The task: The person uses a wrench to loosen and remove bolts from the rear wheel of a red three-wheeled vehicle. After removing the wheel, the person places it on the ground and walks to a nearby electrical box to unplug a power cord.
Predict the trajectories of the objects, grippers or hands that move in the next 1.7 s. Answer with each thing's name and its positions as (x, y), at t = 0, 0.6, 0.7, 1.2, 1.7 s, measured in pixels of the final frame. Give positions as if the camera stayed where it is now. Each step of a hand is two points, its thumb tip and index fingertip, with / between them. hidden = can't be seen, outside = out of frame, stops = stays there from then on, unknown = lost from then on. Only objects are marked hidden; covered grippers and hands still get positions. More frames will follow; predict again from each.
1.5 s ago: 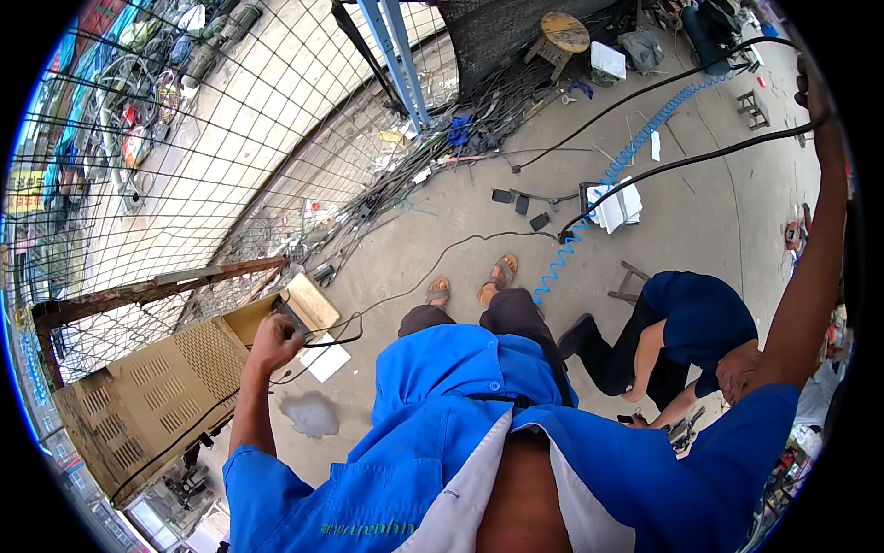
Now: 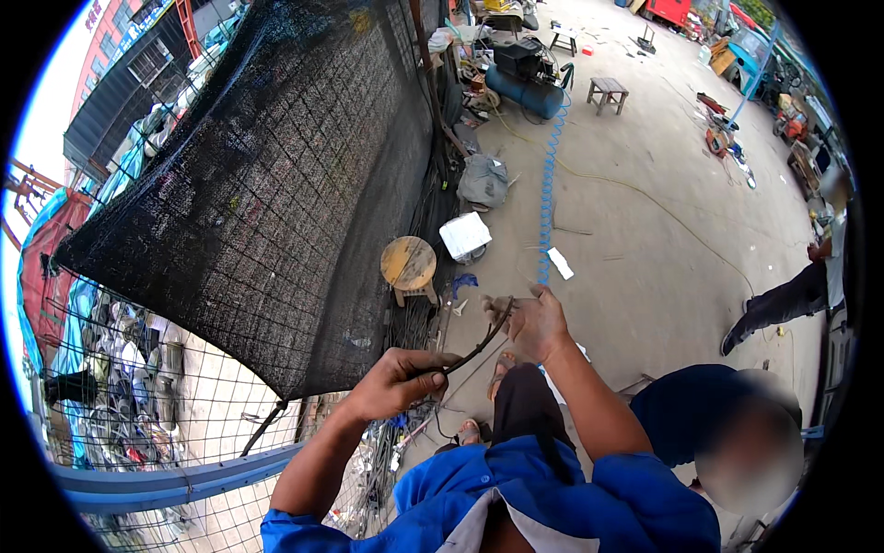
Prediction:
black power cord with plug: (477, 350) (531, 219) (535, 204) (518, 125) (485, 99)
left hand: (444, 380)/(461, 363) (412, 311)/(421, 308) (404, 306)/(413, 303) (417, 225)/(419, 228) (438, 210)/(427, 210)
right hand: (527, 286)/(496, 292) (590, 160)/(589, 164) (600, 140)/(598, 145) (572, 63)/(572, 72) (506, 47)/(503, 53)

